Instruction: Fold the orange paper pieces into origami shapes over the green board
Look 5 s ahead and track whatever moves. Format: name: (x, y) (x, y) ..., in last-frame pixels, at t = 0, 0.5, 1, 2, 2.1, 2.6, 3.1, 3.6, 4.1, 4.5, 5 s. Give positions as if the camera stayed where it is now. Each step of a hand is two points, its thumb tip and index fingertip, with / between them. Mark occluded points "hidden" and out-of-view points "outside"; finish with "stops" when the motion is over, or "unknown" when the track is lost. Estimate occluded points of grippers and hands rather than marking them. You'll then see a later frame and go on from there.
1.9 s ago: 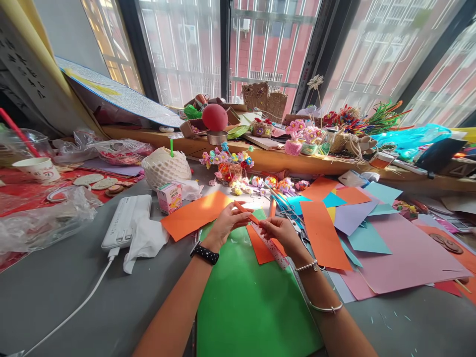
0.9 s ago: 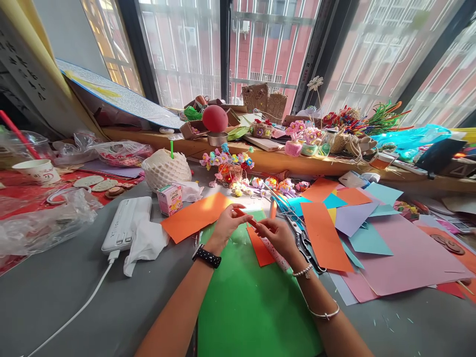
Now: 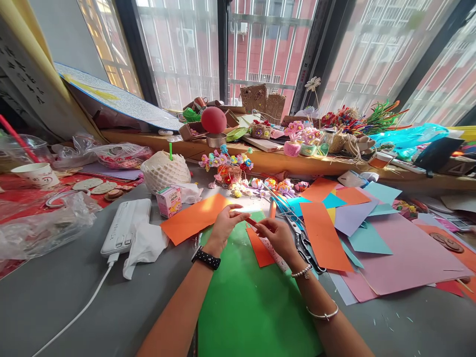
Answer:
narrow folded orange paper strip: (250, 220) (250, 220) (249, 219) (253, 221) (253, 222) (254, 221) (259, 223) (263, 219) (259, 218) (258, 214) (256, 216)
left hand: (250, 213)/(242, 208) (249, 213)/(241, 207) (256, 218)/(246, 209) (251, 220)/(248, 212) (251, 219)/(248, 213) (252, 220)/(248, 211) (259, 224)/(255, 224) (262, 228)/(259, 231) (255, 217)/(252, 221) (251, 212)/(250, 214) (249, 211)/(248, 214)
right hand: (256, 225)/(255, 229) (257, 224)/(255, 228) (257, 226)/(253, 224) (260, 223)/(256, 222) (261, 224)/(255, 221) (258, 224)/(256, 221) (266, 219)/(266, 219) (265, 218)/(263, 223) (269, 218)/(267, 220) (268, 217)/(266, 220) (264, 222)/(263, 225)

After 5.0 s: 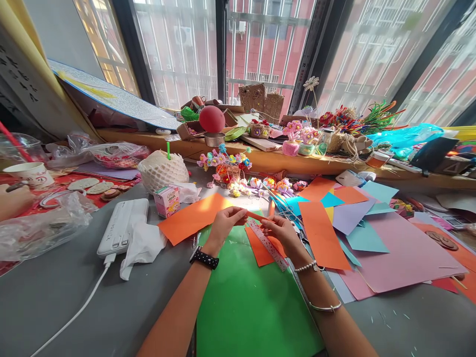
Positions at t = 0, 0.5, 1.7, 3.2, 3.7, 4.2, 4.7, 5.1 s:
narrow folded orange paper strip: (254, 215) (250, 218) (226, 202) stops
orange paper square: (264, 246) (264, 246) (264, 246) (258, 228) (258, 222) (260, 215) (259, 231) (264, 219)
pink patterned ruler: (269, 246) (269, 246) (268, 244) (282, 224) hidden hidden hidden hidden
left hand: (248, 211)/(247, 214) (258, 222)/(256, 223) (248, 220)/(245, 219) (244, 213)/(241, 212) (246, 214)/(245, 216) (250, 218)/(249, 220) (259, 226)/(260, 228) (253, 217)/(252, 219)
right hand: (262, 221)/(261, 224) (259, 224)/(258, 230) (259, 236)/(259, 223) (281, 215)/(281, 211) (270, 215)/(268, 221) (278, 208)/(265, 212) (263, 219)/(257, 213) (277, 209)/(264, 209)

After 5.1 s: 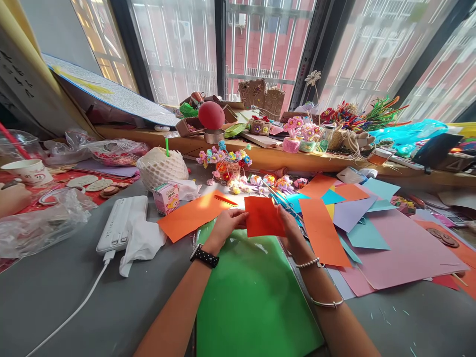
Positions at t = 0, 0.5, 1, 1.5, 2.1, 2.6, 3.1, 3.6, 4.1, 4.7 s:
orange paper square: (264, 216) (254, 203) (251, 206) (250, 207) (262, 211) (256, 207) (261, 221) (262, 221) (264, 225) (264, 225)
left hand: (253, 214)/(252, 216) (242, 206)/(242, 208) (256, 213)/(256, 213) (250, 210)/(248, 222) (248, 218)/(258, 207) (252, 214)/(254, 215) (260, 219)/(262, 217) (260, 220)/(263, 222) (262, 222)/(264, 226) (263, 223)/(264, 226)
right hand: (278, 206)/(264, 206) (274, 210)/(273, 197) (269, 222)/(260, 201) (261, 229)/(255, 205) (259, 226)/(259, 208) (258, 219)/(259, 205) (268, 212)/(264, 213) stops

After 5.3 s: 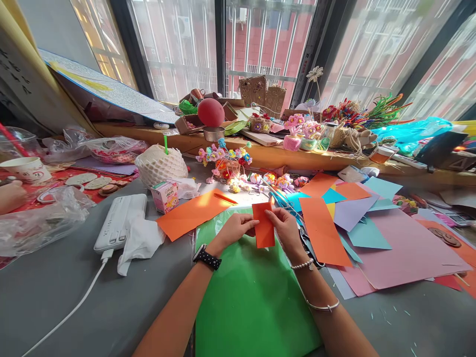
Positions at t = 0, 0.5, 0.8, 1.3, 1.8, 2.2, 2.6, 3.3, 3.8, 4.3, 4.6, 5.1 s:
orange paper square: (263, 225) (261, 222) (258, 216) (259, 217) (258, 215) (259, 218) (254, 233) (250, 230) (251, 226) (256, 229) stops
left hand: (262, 223)/(263, 225) (259, 219)/(257, 222) (257, 215)/(253, 218) (258, 215)/(254, 219) (255, 212)/(251, 216) (259, 222)/(256, 224) (254, 222)/(254, 224) (251, 220)/(250, 223) (249, 218)/(249, 220) (250, 218)/(248, 224) (247, 217)/(245, 222) (243, 217)/(242, 220)
right hand: (267, 211)/(268, 216) (267, 212)/(265, 215) (265, 213)/(264, 216) (266, 213)/(265, 217) (262, 216)/(264, 222) (267, 213)/(264, 216) (258, 223)/(256, 226) (266, 220)/(262, 222) (263, 216)/(261, 219) (265, 217)/(262, 220) (270, 215)/(267, 219) (269, 215)/(267, 219)

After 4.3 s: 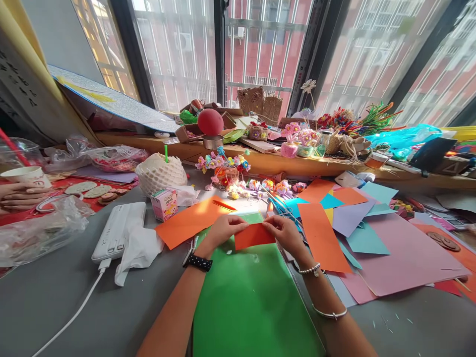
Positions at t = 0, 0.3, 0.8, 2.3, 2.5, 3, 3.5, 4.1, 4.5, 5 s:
orange paper square: (254, 236) (258, 232) (257, 233) (238, 237) (245, 246) (258, 235) (256, 242) (253, 234) (255, 237) (259, 234)
left hand: (248, 225)/(247, 231) (246, 224)/(244, 230) (241, 224)/(241, 228) (239, 227)/(237, 232) (248, 234)/(246, 238) (235, 223)/(233, 229) (251, 230)/(251, 234) (248, 225)/(248, 228) (251, 226)/(251, 232) (244, 219)/(246, 219)
right hand: (263, 224)/(261, 227) (268, 222)/(266, 226) (267, 222)/(265, 226) (271, 220)/(268, 225) (253, 233)/(252, 236) (267, 225)/(265, 228) (262, 229)/(259, 232) (270, 227)/(266, 230) (265, 223)/(261, 224) (263, 224)/(261, 228)

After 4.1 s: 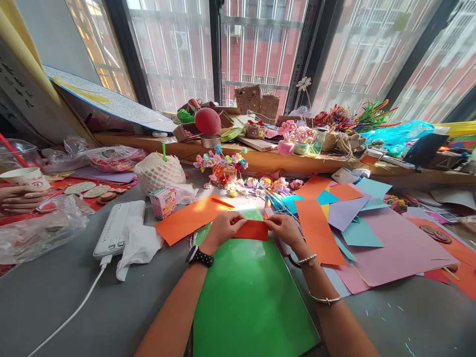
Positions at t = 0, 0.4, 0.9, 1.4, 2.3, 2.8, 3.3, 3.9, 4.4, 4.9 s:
left hand: (246, 221)/(246, 224) (248, 222)/(249, 227) (242, 215)/(244, 216) (240, 219)/(242, 220) (234, 214)/(237, 212) (244, 224)/(246, 228) (249, 227)/(253, 231) (247, 224)/(248, 229) (245, 225)/(247, 230) (244, 223)/(246, 223)
right hand: (268, 222)/(264, 226) (262, 219)/(259, 220) (261, 220)/(258, 223) (271, 215)/(269, 220) (259, 224)/(257, 228) (262, 224)/(259, 227) (253, 227)/(251, 230) stops

